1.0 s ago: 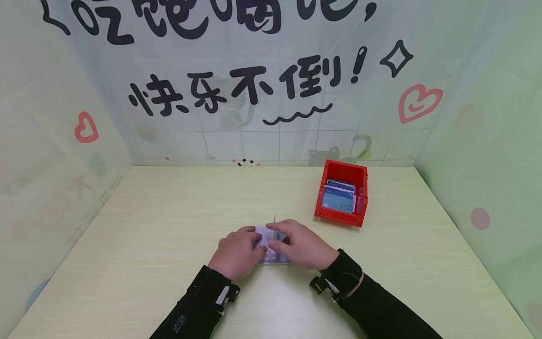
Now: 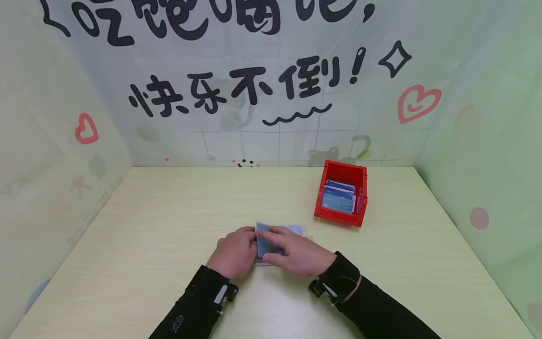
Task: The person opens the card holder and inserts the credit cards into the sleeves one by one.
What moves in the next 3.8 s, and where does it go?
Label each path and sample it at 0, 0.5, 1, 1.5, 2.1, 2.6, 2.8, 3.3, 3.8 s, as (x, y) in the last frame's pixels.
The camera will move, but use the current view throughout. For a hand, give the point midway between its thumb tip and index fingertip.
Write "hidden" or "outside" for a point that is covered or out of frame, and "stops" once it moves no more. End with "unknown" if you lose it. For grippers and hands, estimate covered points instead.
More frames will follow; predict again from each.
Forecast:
right hand: (258, 242) (261, 247) (272, 234) (326, 197) (332, 201) (332, 199) (332, 199) (332, 197) (332, 193)

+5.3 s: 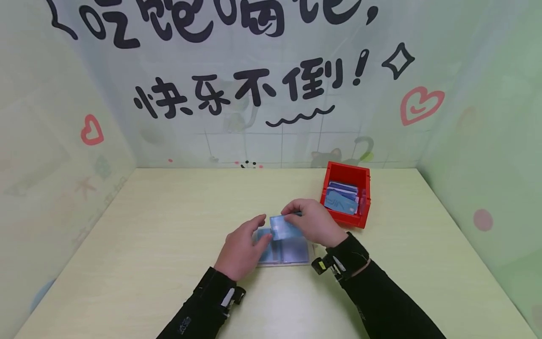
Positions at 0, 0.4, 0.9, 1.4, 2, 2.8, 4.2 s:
teal credit card: (286, 227) (279, 236) (276, 229) (276, 222) (288, 229) (289, 239) (286, 240)
left hand: (266, 223) (269, 227) (264, 228) (263, 226) (261, 236) (262, 240) (262, 241)
right hand: (280, 215) (271, 223) (275, 216) (279, 218) (289, 217) (288, 225) (285, 230)

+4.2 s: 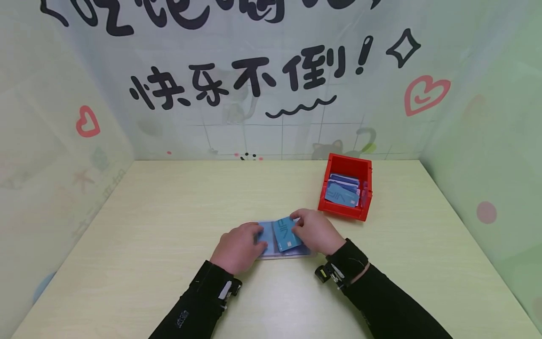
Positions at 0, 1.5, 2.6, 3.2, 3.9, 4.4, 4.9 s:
teal credit card: (286, 234) (278, 237) (272, 238) stops
right hand: (286, 223) (279, 232) (274, 231) (272, 232) (285, 219) (329, 188) (334, 193)

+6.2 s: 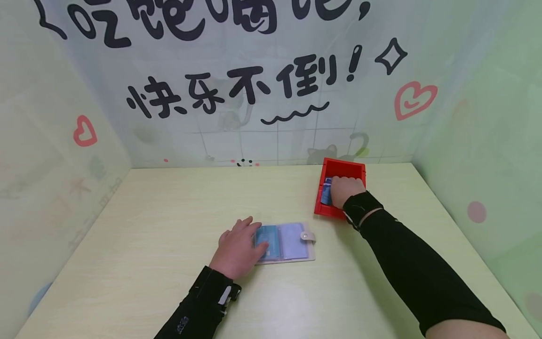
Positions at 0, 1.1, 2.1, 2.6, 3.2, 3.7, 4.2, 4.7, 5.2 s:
teal credit card: (327, 196) (326, 195) (326, 196) (330, 190) (333, 180) (305, 201) (290, 217) (284, 219) (276, 227)
right hand: (330, 193) (331, 193) (329, 191) (329, 185) (331, 171) (306, 191) (291, 206) (288, 212) (295, 227)

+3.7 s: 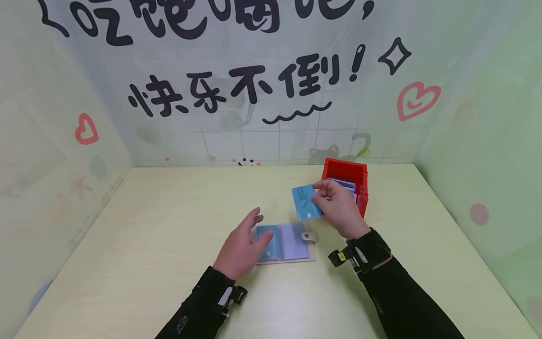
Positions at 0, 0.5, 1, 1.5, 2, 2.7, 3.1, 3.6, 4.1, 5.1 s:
teal credit card: (307, 202) (290, 219) (283, 222) (273, 229) (271, 234) (271, 237) (271, 238) (275, 238) stops
left hand: (263, 218) (276, 215) (272, 217) (263, 219) (264, 225) (262, 227) (263, 229) (266, 230) stops
right hand: (308, 191) (292, 206) (290, 212) (296, 227) (296, 233) stops

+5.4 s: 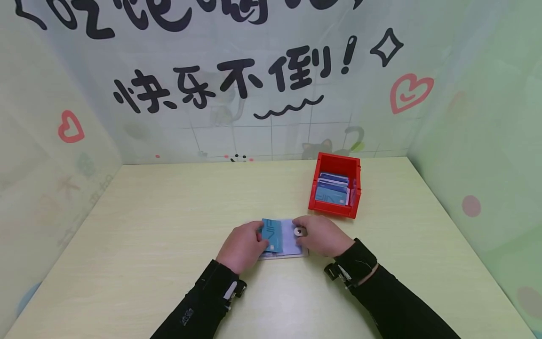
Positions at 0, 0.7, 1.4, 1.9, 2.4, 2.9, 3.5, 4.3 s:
teal credit card: (271, 235) (276, 236) (286, 237) (284, 237) stops
left hand: (264, 230) (268, 231) (277, 233) (259, 230) (256, 234) stops

